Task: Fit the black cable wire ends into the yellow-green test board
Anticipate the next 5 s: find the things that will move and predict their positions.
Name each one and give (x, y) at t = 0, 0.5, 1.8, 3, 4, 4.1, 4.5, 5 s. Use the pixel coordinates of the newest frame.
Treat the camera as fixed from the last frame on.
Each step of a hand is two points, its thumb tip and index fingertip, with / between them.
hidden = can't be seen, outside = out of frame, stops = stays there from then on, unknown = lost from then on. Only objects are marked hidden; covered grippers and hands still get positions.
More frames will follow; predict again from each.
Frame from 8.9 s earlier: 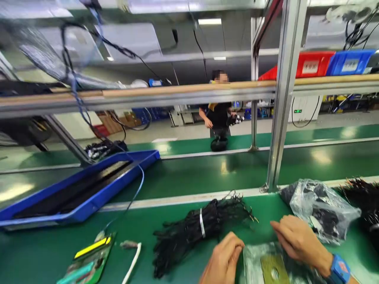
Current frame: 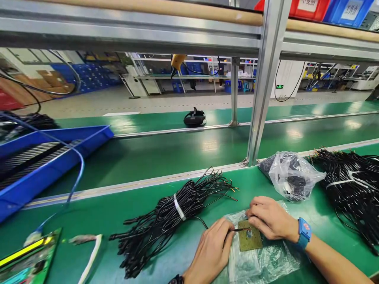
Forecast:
black cable with wire ends: (236, 230) (235, 231) (205, 224) (202, 224) stops
small black plastic grommet: hidden hidden (245, 212) (241, 220) (238, 225) (238, 224) (238, 226) (235, 227)
left hand: (230, 231)/(233, 237) (229, 230)/(233, 240) (237, 237)/(240, 226) (231, 227)/(236, 232) (230, 230)/(236, 234) (231, 230)/(236, 236) stops
right hand: (249, 220)/(248, 222) (245, 236)/(246, 238) (244, 214)/(238, 211) (240, 226)/(238, 218) (236, 229)/(240, 226) (236, 229)/(240, 225) (236, 230)/(238, 229) (238, 232)/(232, 234)

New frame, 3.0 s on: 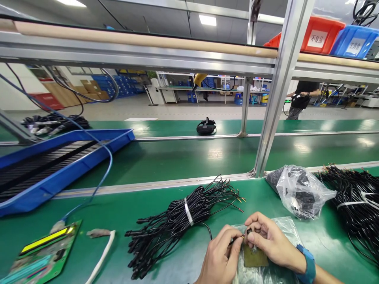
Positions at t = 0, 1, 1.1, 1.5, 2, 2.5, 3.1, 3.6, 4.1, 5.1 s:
small black plastic grommet: (249, 231) (245, 236) (245, 236) (244, 238) (242, 238) (241, 235) (242, 235) (242, 237) (242, 234) (240, 239)
left hand: (238, 238)/(242, 243) (237, 240)/(243, 246) (237, 241)/(243, 247) (237, 241)/(242, 249) (237, 241)/(240, 250) (233, 239)/(238, 245) (234, 242)/(239, 249) (236, 241)/(240, 250) (233, 237)/(233, 246) unknown
right hand: (248, 237)/(245, 229) (243, 240)/(246, 238) (243, 240)/(246, 237) (243, 242)/(244, 241) (245, 243)/(238, 245) (245, 237)/(240, 237) (243, 238)/(241, 238) (242, 241)/(241, 240) (244, 235)/(244, 236) (240, 241)/(238, 240)

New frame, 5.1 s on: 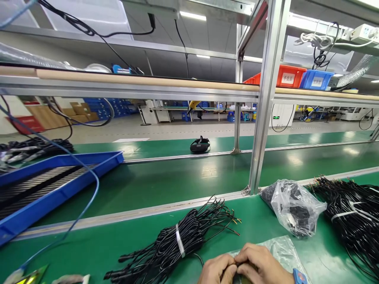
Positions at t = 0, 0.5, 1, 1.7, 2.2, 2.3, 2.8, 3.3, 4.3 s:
black cable with wire ends: (200, 260) (201, 258) (202, 255) (202, 253) (205, 252) (205, 253) (205, 252) (206, 250) hidden
right hand: (237, 270)/(235, 269) (239, 272)/(238, 279) (242, 271)/(241, 270) (237, 270)/(236, 276) (239, 274)/(239, 277) (238, 274)/(238, 277) (239, 271)/(239, 274) (239, 276)/(241, 268) (292, 217)/(290, 217)

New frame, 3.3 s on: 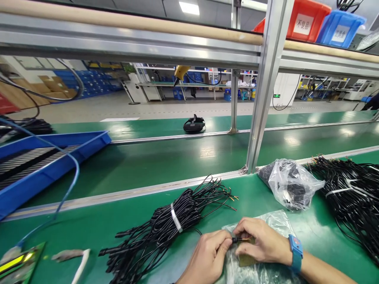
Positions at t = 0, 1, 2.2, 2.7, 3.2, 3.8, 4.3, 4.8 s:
black cable with wire ends: hidden (239, 235) (239, 242) (239, 242) (211, 238) (210, 233) stops
small black plastic grommet: hidden hidden (249, 234) (252, 215) (247, 221) (242, 235) (240, 235) (238, 237)
left hand: (229, 239)/(226, 256) (233, 239)/(236, 242) (230, 241)/(229, 254) (234, 244)/(238, 241) (250, 261)/(250, 251) (234, 240)/(239, 245) (234, 240)/(238, 244) unknown
right hand: (235, 248)/(237, 240) (288, 194)/(287, 195) (247, 242)/(244, 242) (250, 217)/(250, 217) (246, 221)/(241, 224) (244, 237)/(240, 236) (239, 241)/(238, 237) (242, 239)/(239, 239)

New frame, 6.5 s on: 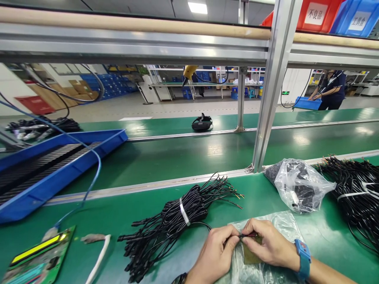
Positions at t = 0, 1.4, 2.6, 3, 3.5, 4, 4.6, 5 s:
black cable with wire ends: (238, 236) (236, 238) (234, 245) (235, 248) stops
black cable with wire ends: hidden hidden hidden (228, 203) (237, 222) (245, 239) stops
small black plastic grommet: (242, 237) (242, 239) (241, 247) (242, 250) stops
left hand: (237, 235)/(235, 249) (235, 237)/(235, 247) (233, 245)/(234, 255) (222, 220)/(226, 222) (229, 220)/(234, 222) (236, 236)/(237, 248) (235, 236)/(237, 245) (235, 235)/(237, 245)
right hand: (245, 239)/(245, 241) (246, 244)/(244, 243) (285, 194)/(292, 210) (290, 195)/(289, 195) (289, 193)/(289, 193) (292, 191)/(288, 191) (291, 192)/(288, 190) (282, 193)/(280, 195)

